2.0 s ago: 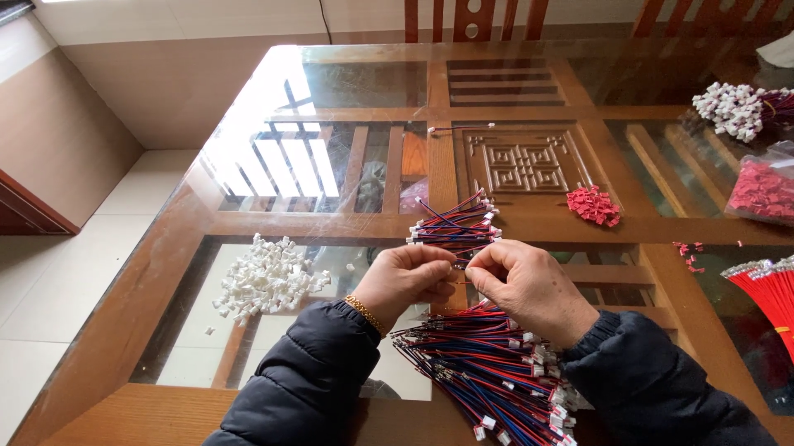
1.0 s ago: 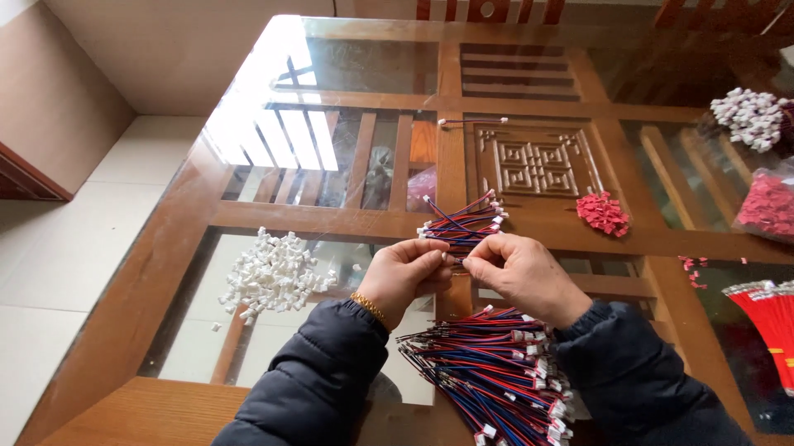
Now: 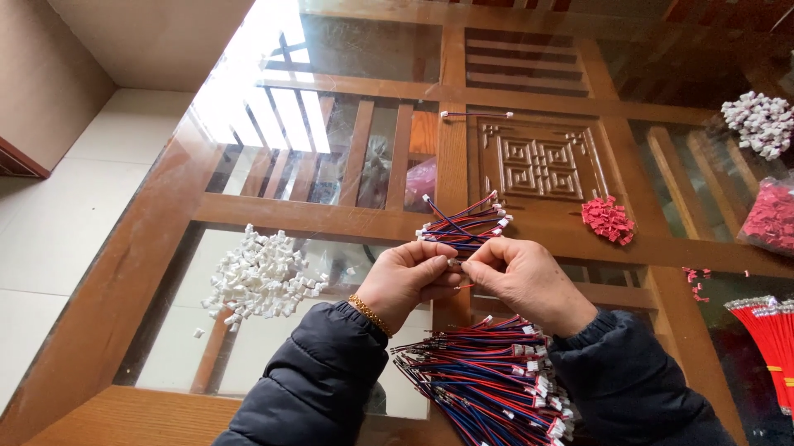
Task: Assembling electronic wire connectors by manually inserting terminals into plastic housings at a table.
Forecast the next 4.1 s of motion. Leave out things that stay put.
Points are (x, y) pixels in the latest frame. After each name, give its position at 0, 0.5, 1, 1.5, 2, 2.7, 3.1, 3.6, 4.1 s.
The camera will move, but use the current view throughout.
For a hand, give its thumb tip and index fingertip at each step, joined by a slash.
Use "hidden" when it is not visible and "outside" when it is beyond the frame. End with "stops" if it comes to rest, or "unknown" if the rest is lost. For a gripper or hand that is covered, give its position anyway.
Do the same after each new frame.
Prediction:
small white connector housing: (452, 263) (457, 268) (457, 264) (457, 267) (449, 259) (450, 258) (453, 260) (436, 254) hidden
left hand: (446, 259)/(453, 252) (453, 265)/(460, 258) (454, 260)/(460, 257) (455, 263)/(458, 264) (446, 250)/(449, 256) (446, 253)/(446, 246) (450, 254)/(449, 248) (438, 247)/(434, 238) (464, 278)/(464, 263)
right hand: (466, 274)/(466, 277) (466, 275)/(469, 282) (472, 271)/(471, 278) (466, 267)/(465, 276) (464, 271)/(462, 275) (467, 268)/(475, 272) (468, 270)/(473, 274) (482, 265)/(479, 257) (478, 320)/(483, 320)

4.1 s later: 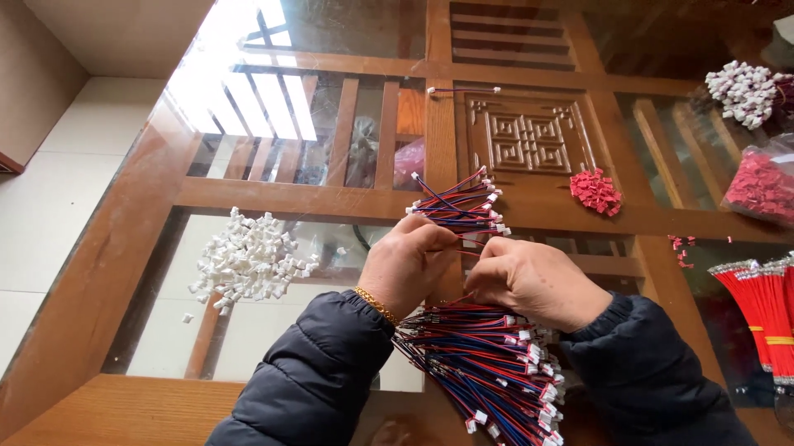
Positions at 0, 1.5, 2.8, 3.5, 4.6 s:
red, blue and black wire harness: (464, 299) (478, 257) (468, 260) (467, 252) (456, 252)
left hand: (454, 254)/(454, 239) (436, 259)/(439, 259) (462, 255)/(460, 254) (466, 256)/(465, 249) (437, 238)/(440, 229)
right hand: (469, 295)/(474, 295) (528, 262)/(521, 261) (472, 263)/(467, 267) (476, 255)/(465, 254) (478, 263)/(476, 267)

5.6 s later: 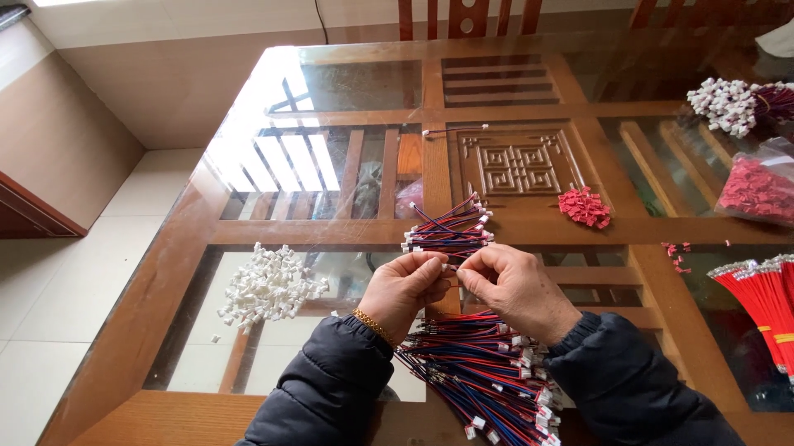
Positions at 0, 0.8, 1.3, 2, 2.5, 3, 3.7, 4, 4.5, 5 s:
red, blue and black wire harness: (455, 270) (457, 276) (456, 276) (458, 278) (459, 278) (459, 279) (433, 261) stops
small white connector housing: (444, 265) (447, 268) (446, 268) (450, 270) (452, 272) (451, 273) (425, 253) stops
left hand: (440, 259)/(446, 257) (443, 265)/(447, 259) (442, 262)/(448, 260) (446, 267)/(450, 261) (447, 269)/(451, 263) (447, 269)/(451, 264) (421, 252)/(428, 247) (416, 248)/(422, 243) stops
right hand: (463, 274)/(462, 279) (465, 277)/(465, 285) (466, 282)/(467, 291) (467, 283)/(465, 294) (467, 286)/(467, 295) (469, 284)/(469, 293) (436, 266)/(439, 271) (434, 261)/(435, 268) stops

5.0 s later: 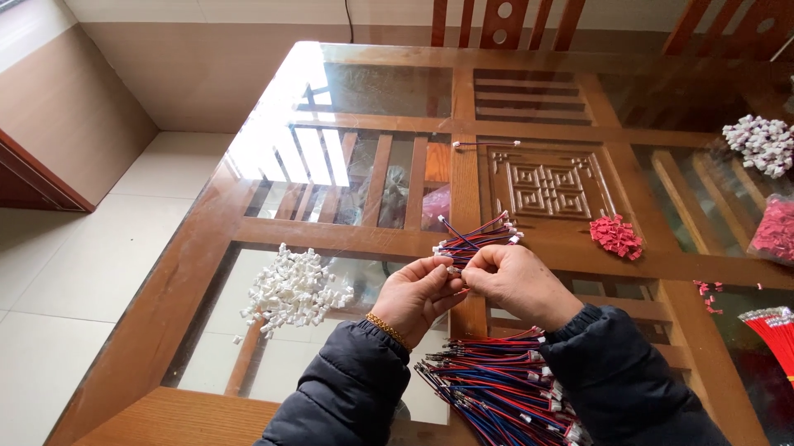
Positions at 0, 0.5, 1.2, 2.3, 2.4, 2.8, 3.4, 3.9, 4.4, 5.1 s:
red, blue and black wire harness: (460, 278) (462, 280) (460, 277) (458, 272) (458, 272) (459, 273) (460, 266) (492, 265) hidden hidden
left hand: (445, 266)/(451, 260) (447, 268)/(453, 263) (454, 273)/(460, 268) (443, 265)/(450, 261) (443, 265)/(450, 261) (445, 266)/(452, 262) (450, 265)/(454, 258) (439, 263)/(442, 255) (509, 314)/(523, 297) (467, 284)/(466, 263)
right hand: (464, 281)/(465, 286) (466, 281)/(469, 288) (463, 281)/(471, 289) (460, 279)/(469, 283) (460, 278)/(469, 282) (462, 277)/(471, 282) (465, 270)/(470, 277) (547, 283)/(543, 270) (789, 422)/(776, 407) outside

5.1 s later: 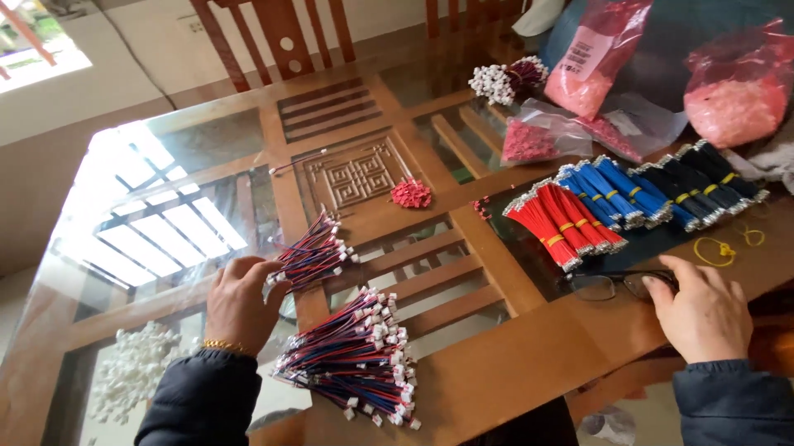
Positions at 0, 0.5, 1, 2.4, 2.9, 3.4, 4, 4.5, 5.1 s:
black-framed eyeglasses: (623, 285) hidden hidden outside outside outside outside outside outside
left hand: (288, 283)/(283, 266) (433, 414)/(436, 385) outside outside outside outside outside outside outside

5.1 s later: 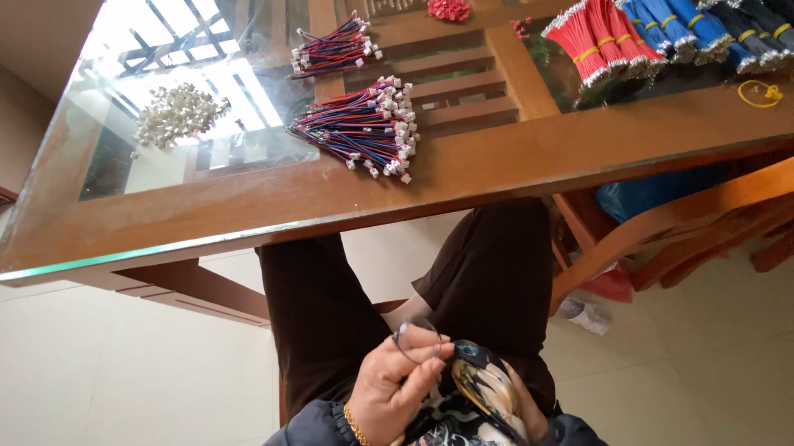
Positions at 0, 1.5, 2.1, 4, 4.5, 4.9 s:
black-framed eyeglasses: (444, 348) (453, 364) (456, 366) hidden hidden hidden
left hand: (437, 357)/(453, 345) (441, 385)/(435, 401) (446, 384)/(429, 402) (129, 150)/(135, 169) unknown
right hand: (500, 367)/(463, 366) (495, 348)/(461, 358) (498, 355)/(480, 356) unknown

